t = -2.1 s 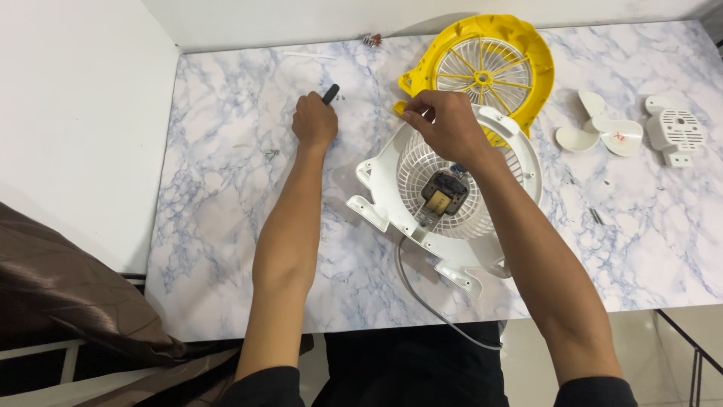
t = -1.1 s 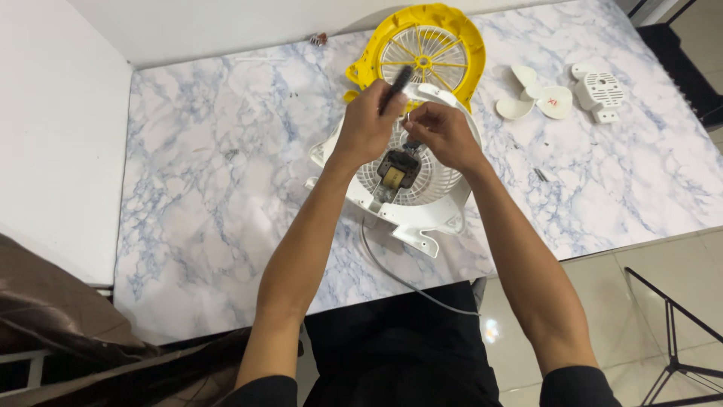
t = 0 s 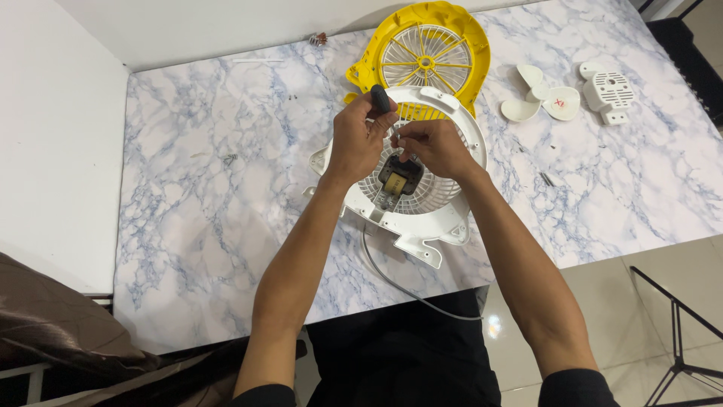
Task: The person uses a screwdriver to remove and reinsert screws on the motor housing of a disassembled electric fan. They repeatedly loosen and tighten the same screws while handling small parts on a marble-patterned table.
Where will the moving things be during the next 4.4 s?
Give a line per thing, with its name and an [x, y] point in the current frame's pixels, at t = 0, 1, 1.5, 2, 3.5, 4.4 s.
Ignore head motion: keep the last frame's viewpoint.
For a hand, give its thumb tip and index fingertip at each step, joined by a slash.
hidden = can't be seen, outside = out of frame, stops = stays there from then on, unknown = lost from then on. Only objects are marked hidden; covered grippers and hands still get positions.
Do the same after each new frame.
black-handled screwdriver: [384, 109] [386, 123] [362, 109] [317, 93] [366, 111] [377, 120]
long silver screw: [398, 138] [395, 156] hidden hidden [396, 128] [389, 143]
left hand: [396, 113]/[392, 105] [392, 130]/[385, 103] [373, 111]/[359, 83] [328, 95]/[302, 68] [377, 115]/[357, 91] [384, 126]/[379, 99]
right hand: [402, 145]/[397, 142] [400, 151]/[396, 146] [397, 146]/[394, 139] [382, 163]/[380, 157] [401, 136]/[400, 131] [396, 149]/[394, 141]

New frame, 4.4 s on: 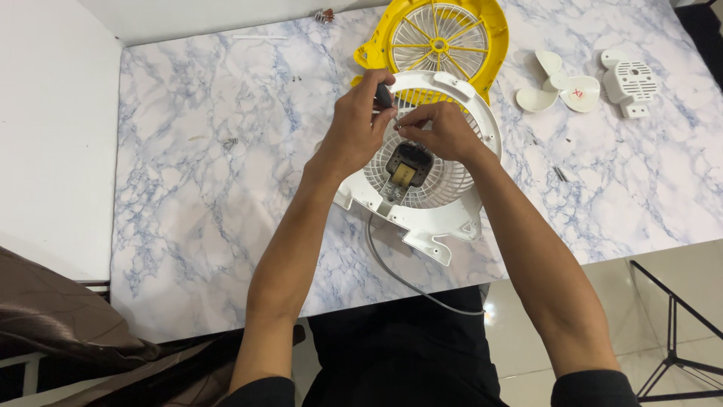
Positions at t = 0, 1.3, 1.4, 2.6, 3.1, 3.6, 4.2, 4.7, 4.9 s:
black-handled screwdriver: [386, 103] [402, 115] [401, 115] [403, 120] [402, 120] [401, 116] [399, 111] [404, 109] [407, 111]
long silver screw: [396, 128] [401, 142] [399, 144] hidden hidden hidden hidden hidden hidden
left hand: [394, 109]/[390, 80] [405, 124]/[410, 94] [406, 124]/[410, 94] [410, 115]/[415, 98] [404, 114]/[412, 103] [414, 112]/[411, 98] [409, 107]/[411, 91] [416, 109]/[413, 93] [417, 114]/[411, 95]
right hand: [403, 134]/[402, 126] [408, 150]/[404, 140] [409, 157]/[405, 141] [419, 163]/[410, 142] [413, 137]/[409, 115] [405, 129]/[404, 114] [409, 128]/[402, 107] [405, 129]/[405, 111] [403, 132]/[405, 114]

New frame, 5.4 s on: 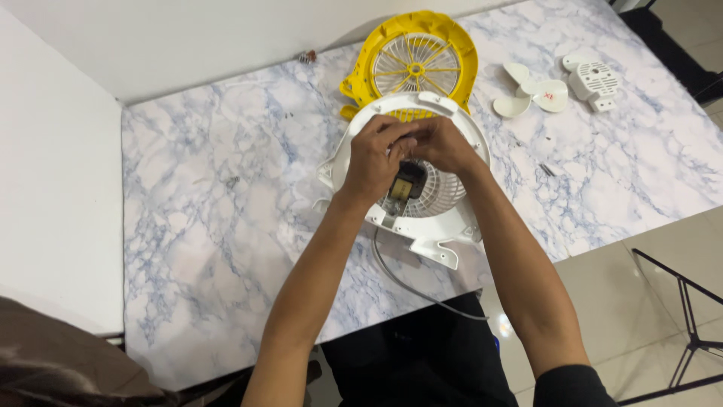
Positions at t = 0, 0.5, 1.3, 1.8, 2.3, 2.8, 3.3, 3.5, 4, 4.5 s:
left hand: [412, 141]/[413, 124] [405, 137]/[406, 121] [405, 137]/[407, 122] [403, 136]/[406, 118] [405, 136]/[404, 120] [400, 138]/[409, 122] [408, 139]/[407, 121] [403, 138]/[405, 117] stops

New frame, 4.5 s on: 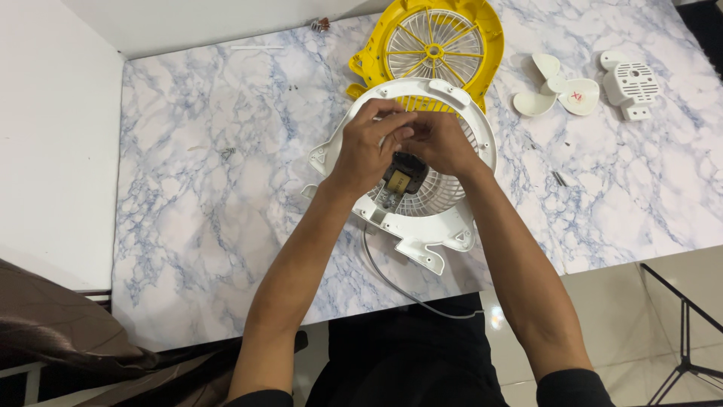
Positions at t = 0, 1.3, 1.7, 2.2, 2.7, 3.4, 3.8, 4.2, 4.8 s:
left hand: [404, 132]/[411, 114] [406, 133]/[416, 115] [407, 128]/[410, 111] [404, 122]/[403, 107] [404, 128]/[404, 114] [402, 137]/[415, 118] [403, 135]/[389, 132] [399, 139]/[397, 133] [405, 146]/[402, 141]
right hand: [400, 146]/[398, 131] [400, 148]/[400, 135] [402, 150]/[403, 129] [416, 170]/[413, 156] stops

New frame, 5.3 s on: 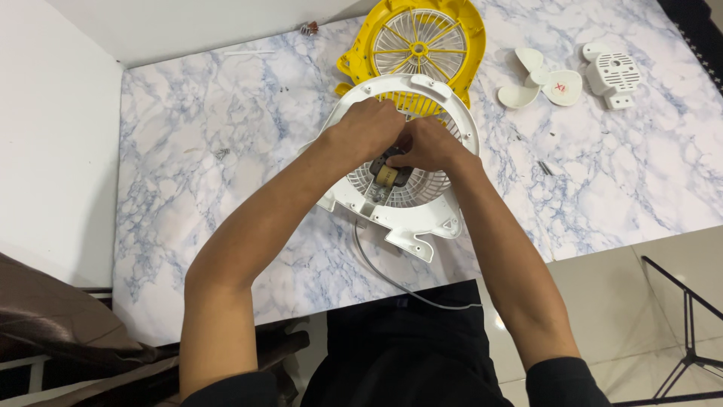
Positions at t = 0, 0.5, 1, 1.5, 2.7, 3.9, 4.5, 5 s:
black motor bearing bracket: hidden hidden hidden [391, 153] [393, 150] [398, 140] [397, 112] [392, 116]
left hand: [388, 133]/[386, 129] [389, 133]/[385, 130] [387, 135]/[387, 129] [369, 133]/[352, 130] [371, 116]/[359, 119] [374, 110]/[355, 103] [383, 112]/[377, 113] [383, 122]/[375, 121]
right hand: [393, 165]/[396, 147] [391, 162]/[395, 148] [389, 163]/[394, 148] [392, 166]/[391, 148] [393, 162]/[396, 145] [396, 151]/[398, 135] [402, 120]/[398, 109] [397, 124]/[393, 116]

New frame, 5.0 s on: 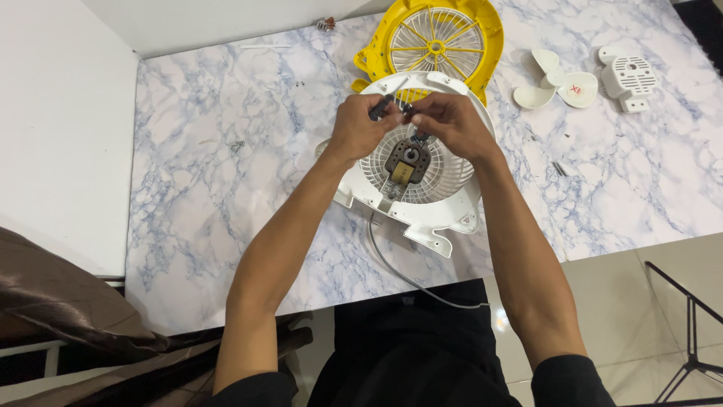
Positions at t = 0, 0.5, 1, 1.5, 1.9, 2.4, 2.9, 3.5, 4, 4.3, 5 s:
black-handled screwdriver: [385, 102] [385, 101] [395, 108] [381, 101] [373, 92] [376, 92] [382, 96] [378, 96] [381, 101] [396, 111] [416, 118]
black motor bearing bracket: [410, 112] [408, 113] [413, 117] [410, 113] [403, 109] [408, 106] [411, 107] [404, 112] [408, 113] [415, 119] [406, 142]
long silver screw: hidden hidden hidden hidden [418, 119] [422, 113] [425, 112] [420, 115] [421, 114] [424, 115] [458, 78]
left hand: [400, 118]/[392, 117] [402, 115]/[391, 101] [408, 117]/[399, 110] [398, 110]/[393, 105] [390, 103]/[386, 98] [394, 104]/[388, 97] [396, 101]/[394, 102] [388, 114]/[387, 104] [395, 118]/[393, 101] [411, 126]/[412, 107] [414, 135]/[415, 128]
right hand: [414, 120]/[410, 113] [409, 123]/[405, 111] [413, 107]/[407, 114] [438, 82]/[431, 92] [425, 104]/[421, 111] [430, 98]/[422, 106] [431, 97]/[424, 107] [428, 103]/[421, 105] [430, 102]/[424, 105] [433, 101]/[427, 106] [473, 71]/[465, 78]

